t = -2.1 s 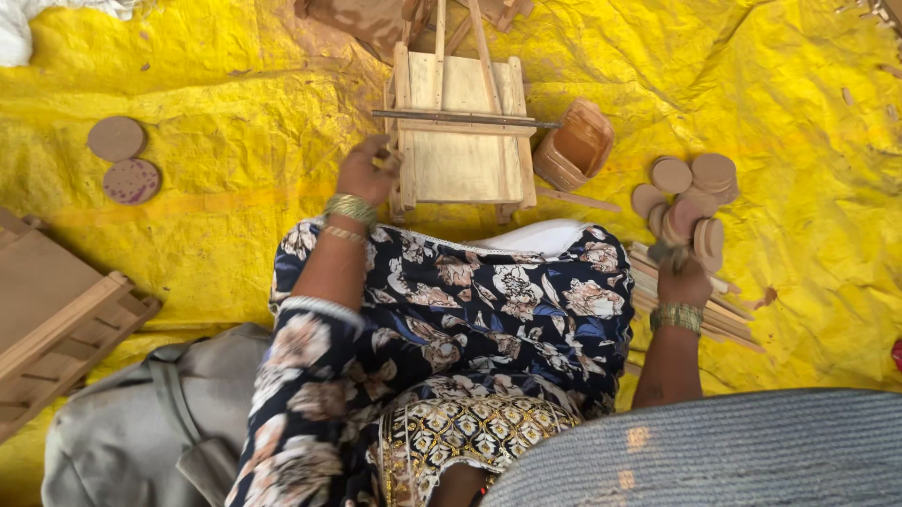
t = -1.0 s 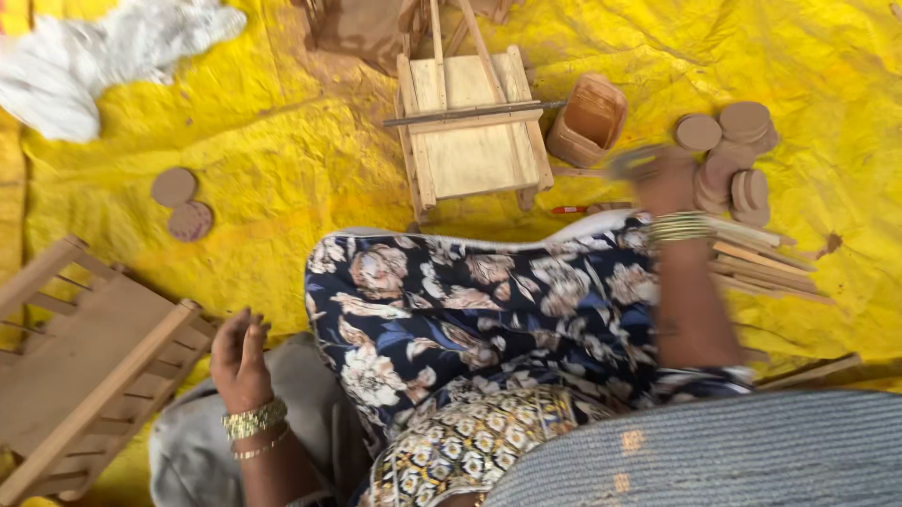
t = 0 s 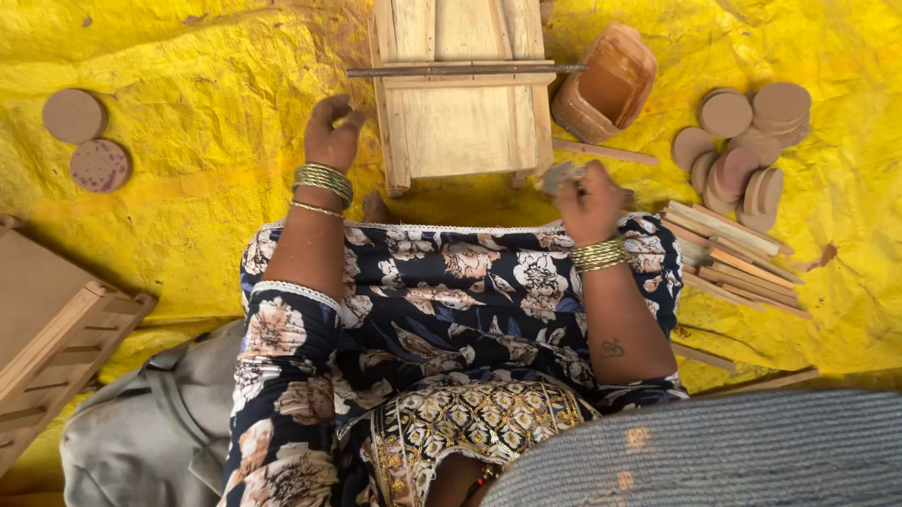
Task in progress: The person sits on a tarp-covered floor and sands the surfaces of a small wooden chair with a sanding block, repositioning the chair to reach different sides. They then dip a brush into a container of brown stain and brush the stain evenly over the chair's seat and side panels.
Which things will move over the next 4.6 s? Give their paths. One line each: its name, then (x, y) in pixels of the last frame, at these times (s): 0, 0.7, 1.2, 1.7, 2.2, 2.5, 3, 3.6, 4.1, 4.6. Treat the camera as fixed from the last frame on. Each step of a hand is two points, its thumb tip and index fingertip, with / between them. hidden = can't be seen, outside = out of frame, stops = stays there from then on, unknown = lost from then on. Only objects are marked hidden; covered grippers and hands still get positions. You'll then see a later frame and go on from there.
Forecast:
folded grey sandpaper: (561, 179) (534, 169) (538, 163) (541, 156) (424, 175) (418, 189) (405, 192) (398, 197) (393, 206) (462, 186)
left hand: (368, 104)/(352, 87) (381, 116)/(370, 101) (382, 116)/(372, 103) (383, 122)/(373, 107) (387, 134)/(376, 114) (389, 140)/(377, 118) (391, 148)/(376, 125) (397, 154)/(375, 130) (403, 160)/(377, 125) (406, 159)/(383, 123)
right hand: (564, 179)/(577, 185) (536, 175)/(546, 168) (539, 177)/(541, 165) (540, 174)/(547, 170) (426, 189)/(428, 176) (430, 219)/(427, 206) (416, 211)/(404, 201) (407, 213)/(384, 200) (403, 224)/(383, 215) (469, 202)/(459, 181)

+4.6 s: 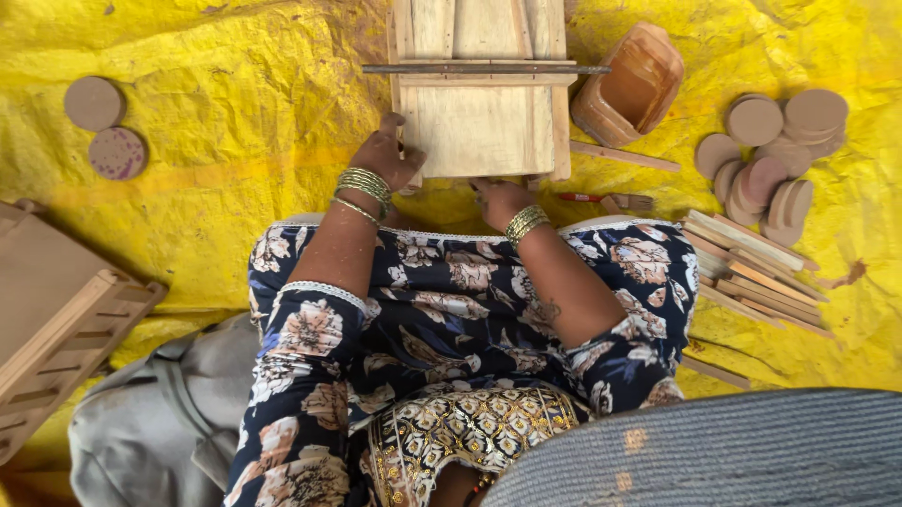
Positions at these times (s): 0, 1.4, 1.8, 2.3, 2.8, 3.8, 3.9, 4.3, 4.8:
folded grey sandpaper: (476, 184) (523, 196) (578, 177) (528, 186) (580, 173) (573, 125) (590, 116) (479, 153) (455, 200)
left hand: (420, 156)/(398, 118) (427, 168)/(400, 114) (429, 172)/(400, 116) (426, 173)/(399, 115) (412, 157)/(390, 110) (418, 163)/(399, 157) (423, 167)/(399, 151) (422, 169)/(396, 141) (430, 168)/(401, 140)
right hand: (482, 200)/(473, 179) (520, 210)/(526, 184) (570, 187)/(571, 175) (522, 212)/(525, 196) (567, 185)/(574, 176) (562, 151)/(559, 128) (579, 139)/(577, 123) (478, 175)/(469, 170) (469, 179)/(470, 150)

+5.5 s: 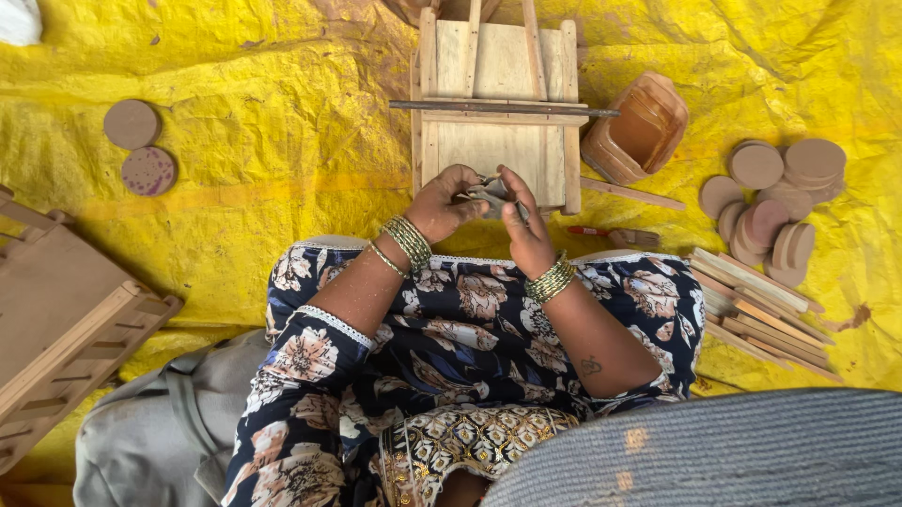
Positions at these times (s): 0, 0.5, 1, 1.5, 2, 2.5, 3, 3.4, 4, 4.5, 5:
folded grey sandpaper: (489, 194) (478, 196) (485, 203) (476, 200) (571, 144) (407, 139) (607, 146) (476, 178) (559, 164) (579, 168) (462, 226)
left hand: (487, 207)/(482, 180) (473, 203)/(474, 172) (483, 214)/(480, 184) (482, 215)/(479, 188) (457, 186)/(427, 139) (450, 208)/(427, 183) (452, 210)/(413, 175) (441, 207)/(401, 170) stops
right hand: (510, 204)/(505, 171) (506, 205)/(511, 185) (504, 202)/(514, 180) (483, 224)/(490, 204) (583, 159)/(579, 144) (427, 158)/(411, 138) (607, 167)/(606, 140) (500, 204)/(473, 181) (561, 189)/(549, 154) (582, 168)/(581, 154) (481, 230)/(470, 226)

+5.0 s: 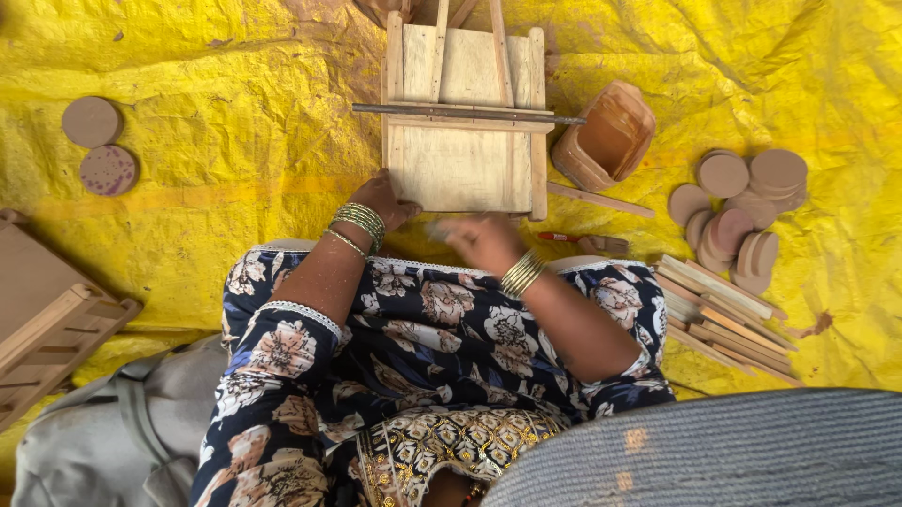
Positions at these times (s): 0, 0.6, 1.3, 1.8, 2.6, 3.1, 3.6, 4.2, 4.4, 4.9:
unpainted wooden toy cart with metal axle: (465, 121) (464, 121) (463, 133) (461, 146) (482, 139) (487, 136) stops
folded grey sandpaper: (438, 230) (443, 229) (517, 201) (577, 179) (480, 117) (441, 76) (450, 65) (460, 54) (471, 82) (487, 98)
left hand: (420, 210)/(377, 167) (417, 211)/(376, 168) (416, 187)/(366, 139) (415, 225)/(366, 169) (436, 198)/(400, 164) (449, 194)/(415, 168) stops
right hand: (458, 234)/(446, 229) (459, 240)/(455, 229) (492, 235)/(485, 216) (577, 183)/(580, 171) (491, 116)/(486, 105) (453, 73)/(446, 64) (480, 90)/(466, 89) (458, 99)/(455, 109) (472, 85)/(454, 87) (503, 103)/(480, 104)

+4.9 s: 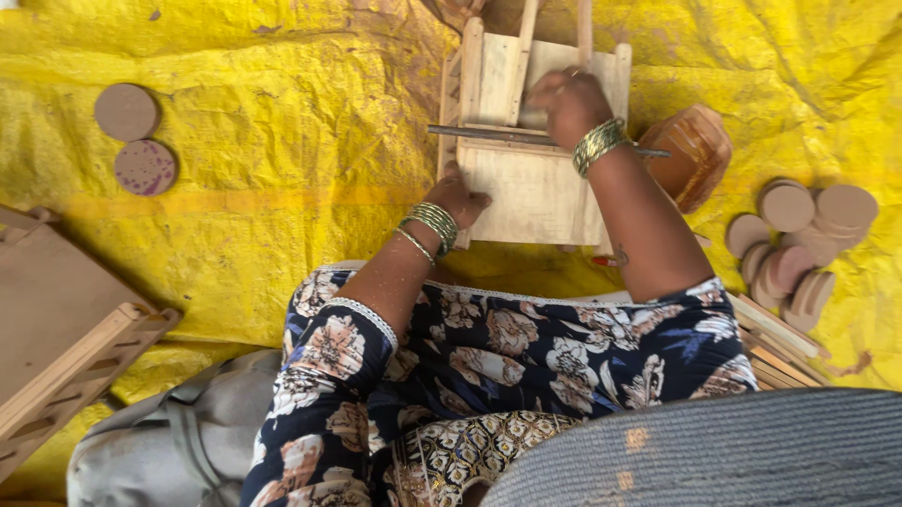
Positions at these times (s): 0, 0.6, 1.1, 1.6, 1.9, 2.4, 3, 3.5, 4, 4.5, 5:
unpainted wooden toy cart with metal axle: (536, 142) (528, 145) (532, 145) (518, 149) (525, 149) (522, 151) (529, 145) (524, 133) (522, 126) (533, 128) (532, 127)
folded grey sandpaper: (536, 99) (555, 55) (622, 79) (583, 63) (592, 137) (593, 63) (616, 72) (585, 81) (551, 91) (515, 101) (523, 136)
left hand: (486, 198)/(449, 167) (478, 199)/(444, 170) (486, 205)/(433, 145) (489, 235)/(428, 143) (491, 230)/(430, 136) (488, 233)/(426, 139) (496, 226)/(434, 133) (490, 208)/(431, 116) (496, 201)/(440, 110) stops
right hand: (553, 105)/(528, 105) (561, 75)/(552, 46) (610, 79)/(610, 62) (577, 63)/(572, 45) (600, 138)/(585, 131) (600, 64)/(593, 41) (625, 77)/(605, 63) (615, 127)/(584, 117) (561, 104)/(546, 98) (524, 91)/(504, 88) (491, 111)/(468, 90)

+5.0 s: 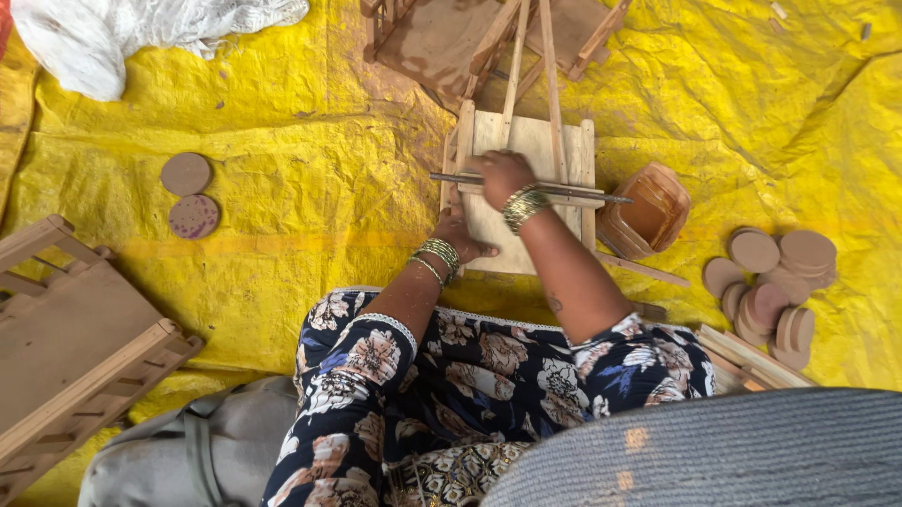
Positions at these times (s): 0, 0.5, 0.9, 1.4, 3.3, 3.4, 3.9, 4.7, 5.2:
unpainted wooden toy cart with metal axle: (523, 193) (513, 187) (501, 181) (500, 184) (488, 197) (490, 196) (481, 204) stops
folded grey sandpaper: (514, 197) (522, 224) (551, 245) (666, 299) (672, 311) (672, 311) hidden hidden hidden
red-handled paintbrush: (641, 308) (641, 308) (641, 308) (641, 308) (721, 241) (755, 210) (692, 210) (663, 225) (665, 223)
left hand: (499, 257)/(446, 185) (488, 248)/(435, 176) (472, 238)/(428, 188) (454, 241)/(416, 196) (440, 264)/(404, 208) (444, 262)/(405, 206) (438, 269)/(392, 216) stops
right hand: (486, 179)/(466, 162) (536, 253)/(513, 232) (557, 251)/(535, 237) (658, 282)/(661, 276) (760, 248)/(748, 249) (798, 240)/(780, 236) (729, 225)/(721, 224) (668, 213)/(666, 213) (667, 210)/(665, 210)

